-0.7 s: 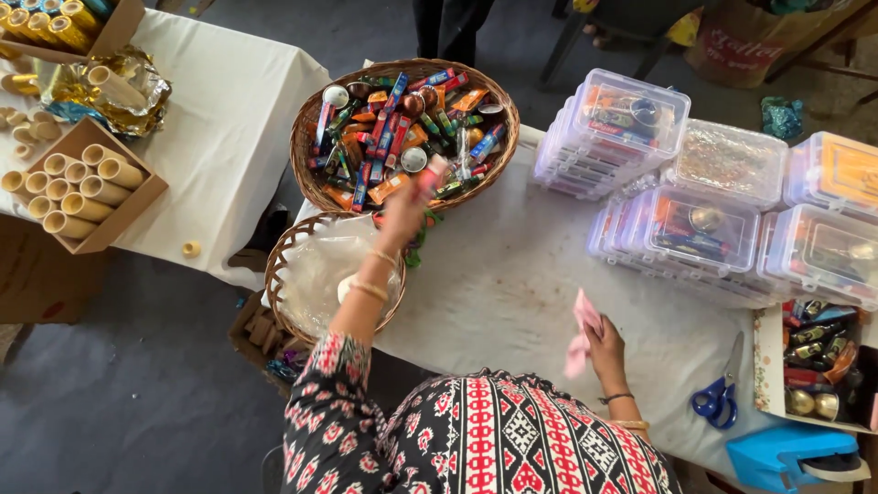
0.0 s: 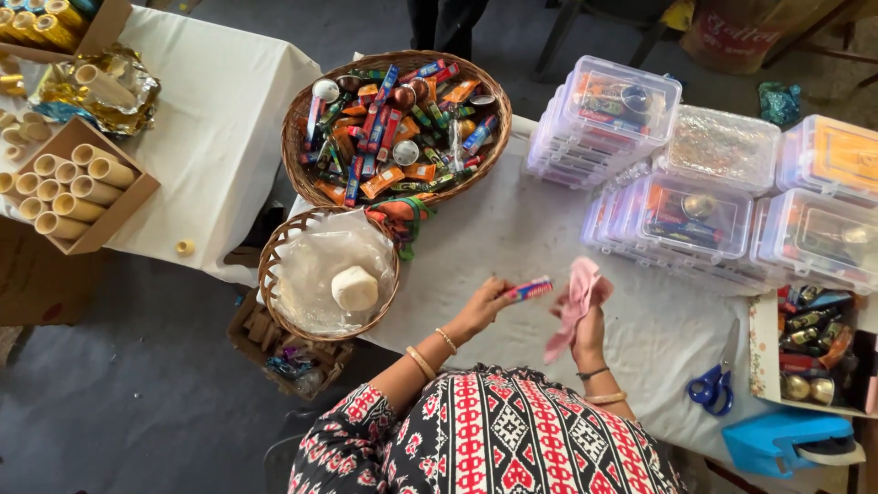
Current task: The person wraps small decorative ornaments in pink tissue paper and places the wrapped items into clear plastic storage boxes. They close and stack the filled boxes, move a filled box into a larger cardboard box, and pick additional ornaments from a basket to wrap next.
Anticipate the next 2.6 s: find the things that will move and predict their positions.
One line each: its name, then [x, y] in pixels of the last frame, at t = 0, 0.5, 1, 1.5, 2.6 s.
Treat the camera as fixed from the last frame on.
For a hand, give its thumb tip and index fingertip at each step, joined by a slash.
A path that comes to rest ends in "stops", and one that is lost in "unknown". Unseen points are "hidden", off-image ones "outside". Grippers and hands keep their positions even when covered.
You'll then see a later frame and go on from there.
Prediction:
pink cloth: [578, 302] [522, 314] [567, 330] [564, 356] [510, 354]
small red and blue box: [530, 290] [514, 254] [508, 277] stops
small orange tube: [381, 181] [381, 181] [381, 181] [384, 176] [506, 341]
left hand: [517, 298]/[518, 295] [510, 271]/[512, 262] [480, 260]/[483, 249] [382, 180]/[382, 174] [495, 324]/[492, 322]
right hand: [585, 290]/[561, 297] [526, 316]/[517, 297] [567, 358]/[569, 327] [563, 363]/[563, 354] [518, 354]/[513, 346]

